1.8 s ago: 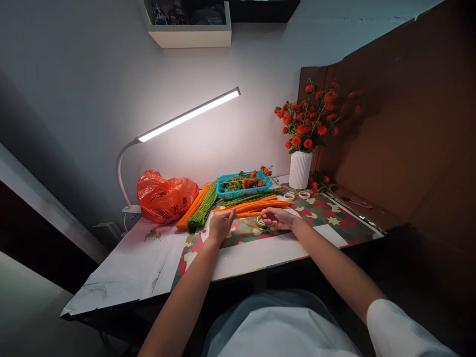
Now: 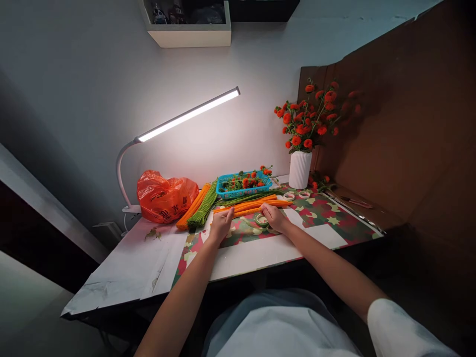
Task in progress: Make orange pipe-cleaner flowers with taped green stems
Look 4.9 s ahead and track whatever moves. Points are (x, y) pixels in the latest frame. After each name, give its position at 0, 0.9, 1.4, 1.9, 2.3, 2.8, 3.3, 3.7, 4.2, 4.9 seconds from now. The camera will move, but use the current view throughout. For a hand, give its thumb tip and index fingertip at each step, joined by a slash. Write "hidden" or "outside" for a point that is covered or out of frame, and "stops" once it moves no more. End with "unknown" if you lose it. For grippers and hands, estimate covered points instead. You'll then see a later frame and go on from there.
left hand: (234, 208)/(225, 221) (234, 210)/(227, 222) (236, 211)/(228, 222) (236, 212)/(228, 223) (239, 213)/(231, 225) (239, 213)/(234, 227) (240, 212)/(234, 227) (239, 212)/(234, 226) (239, 212)/(233, 226) (243, 214)/(237, 227)
right hand: (261, 207)/(264, 215) (258, 213)/(263, 221) (255, 215)/(262, 223) (254, 216)/(260, 224) (251, 219)/(256, 226) (247, 220)/(253, 227) (243, 220)/(250, 224) (241, 220)/(249, 223) (247, 218)/(256, 226) (252, 226)/(259, 230)

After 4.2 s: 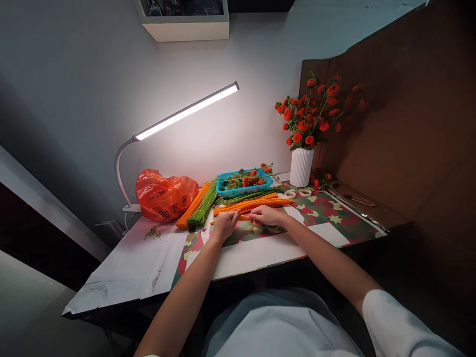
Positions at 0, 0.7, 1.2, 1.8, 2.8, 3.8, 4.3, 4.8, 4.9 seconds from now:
left hand: (240, 211)/(234, 225) (244, 213)/(238, 226) (244, 212)/(238, 226) (244, 213)/(241, 225) (248, 217)/(241, 225) (250, 219)/(243, 227) (248, 217)/(242, 227) (245, 213)/(241, 226) (244, 211)/(242, 225)
right hand: (247, 217)/(257, 225) (252, 225)/(259, 229) (253, 225)/(260, 224) (248, 215)/(253, 228) (250, 219)/(253, 229) (252, 226)/(255, 232) (250, 227)/(259, 232) (251, 222)/(250, 226) (251, 221)/(250, 225)

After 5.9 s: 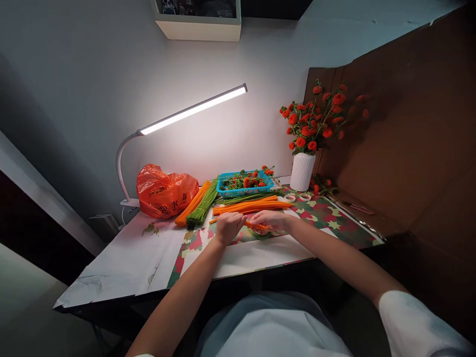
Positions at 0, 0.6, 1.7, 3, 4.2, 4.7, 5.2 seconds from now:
twisted orange pipe cleaner: (244, 222) (244, 223) (241, 216) (244, 221) (244, 220) (242, 218) (239, 209)
left hand: (245, 216)/(239, 226) (246, 217)/(240, 227) (242, 207)/(236, 223) (244, 215)/(240, 226) (243, 211)/(239, 225) (245, 211)/(244, 224) (231, 205)/(232, 220)
right hand: (249, 226)/(254, 226) (249, 227)/(249, 231) (248, 217)/(244, 215) (250, 219)/(254, 227) (263, 224)/(262, 227) (246, 221)/(245, 226) (251, 209)/(250, 203)

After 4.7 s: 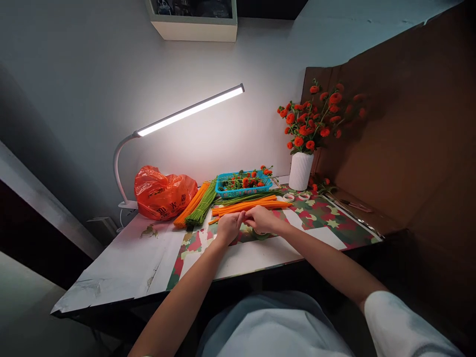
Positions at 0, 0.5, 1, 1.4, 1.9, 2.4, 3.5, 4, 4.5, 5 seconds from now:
twisted orange pipe cleaner: (242, 218) (239, 209) (241, 194) (227, 210) (228, 210) (214, 206) (206, 209) (206, 203) stops
left hand: (244, 212)/(244, 224) (231, 206)/(231, 220) (228, 202)/(229, 198) (243, 213)/(242, 211) (241, 211)/(238, 210) (229, 205)/(228, 205) (216, 202)/(214, 206) (208, 201)/(212, 204) (213, 201)/(215, 200) (210, 199)/(214, 201)
right hand: (245, 222)/(245, 226) (250, 209)/(249, 203) (256, 203)/(254, 207) (244, 214)/(241, 217) (246, 212)/(244, 216) (259, 206)/(261, 211) (265, 210)/(262, 210) (234, 210)/(232, 206) (240, 202)/(236, 202) (239, 202)/(236, 202)

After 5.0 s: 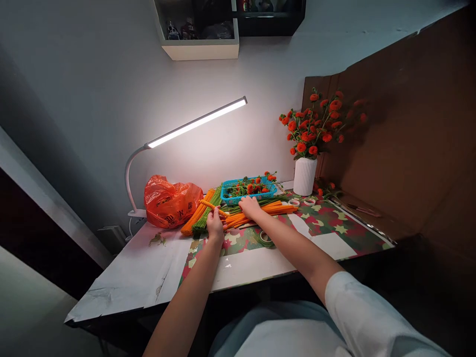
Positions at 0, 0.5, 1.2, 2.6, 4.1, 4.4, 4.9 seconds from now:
twisted orange pipe cleaner: (214, 208) (214, 209) (216, 209) (227, 214) (231, 217) stops
thin green stem: hidden (263, 200) (264, 173) (279, 216) (282, 219) stops
left hand: (216, 206)/(220, 207) (216, 206)/(220, 208) (220, 206)/(223, 209) (237, 213)/(234, 211) (240, 214)/(239, 213) stops
right hand: (245, 209)/(241, 208) (249, 197)/(243, 195) (253, 159)/(250, 159) (256, 214)/(253, 216) stops

